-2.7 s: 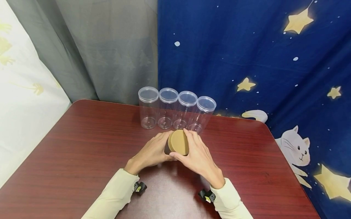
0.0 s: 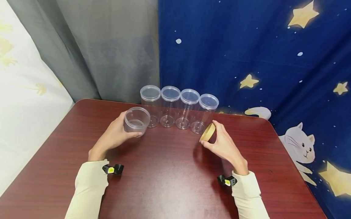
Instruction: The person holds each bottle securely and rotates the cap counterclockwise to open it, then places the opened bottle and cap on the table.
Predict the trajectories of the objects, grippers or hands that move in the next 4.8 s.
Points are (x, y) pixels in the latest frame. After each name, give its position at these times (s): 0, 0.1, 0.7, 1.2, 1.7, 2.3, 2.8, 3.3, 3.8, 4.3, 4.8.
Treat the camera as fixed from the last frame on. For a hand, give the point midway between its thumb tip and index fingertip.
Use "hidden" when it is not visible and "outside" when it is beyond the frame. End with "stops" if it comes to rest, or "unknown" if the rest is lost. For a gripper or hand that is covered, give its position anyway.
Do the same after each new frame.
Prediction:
short clear plastic jar: (136, 122) (133, 120) (122, 118) (118, 119) stops
gold screw lid: (208, 133) (209, 133) (216, 135) (219, 137) (219, 141) stops
left hand: (133, 122) (131, 121) (119, 119) (113, 120) (113, 121) (111, 122) (109, 120) (117, 110) (134, 107) (145, 109) (146, 106)
right hand: (205, 131) (206, 132) (215, 134) (218, 136) (219, 141) (218, 143) stops

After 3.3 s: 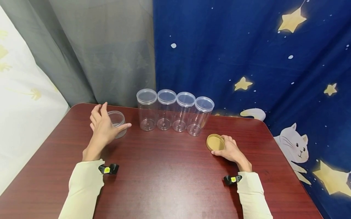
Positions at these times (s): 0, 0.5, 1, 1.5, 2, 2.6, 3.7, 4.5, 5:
tall clear jar with clear lid: (147, 109) (147, 109) (147, 109) (147, 110) (146, 111) (148, 119) (166, 127) (175, 130) (176, 131)
left hand: (114, 113) (131, 110) (141, 112) (142, 109) (141, 111) (143, 118) (160, 130) (168, 134) (171, 134)
right hand: (214, 144) (214, 144) (214, 145) (214, 145) (214, 145) (214, 145) (198, 130) (177, 127) (176, 125)

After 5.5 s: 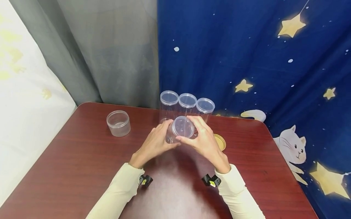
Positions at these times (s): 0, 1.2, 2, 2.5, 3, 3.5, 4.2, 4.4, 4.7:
left hand: (174, 133) (174, 133) (175, 135) (176, 137) (177, 135) (179, 135) (180, 137) stops
right hand: (178, 128) (176, 128) (177, 132) (178, 134) (178, 128) (176, 125) (177, 131) (176, 133) (174, 136)

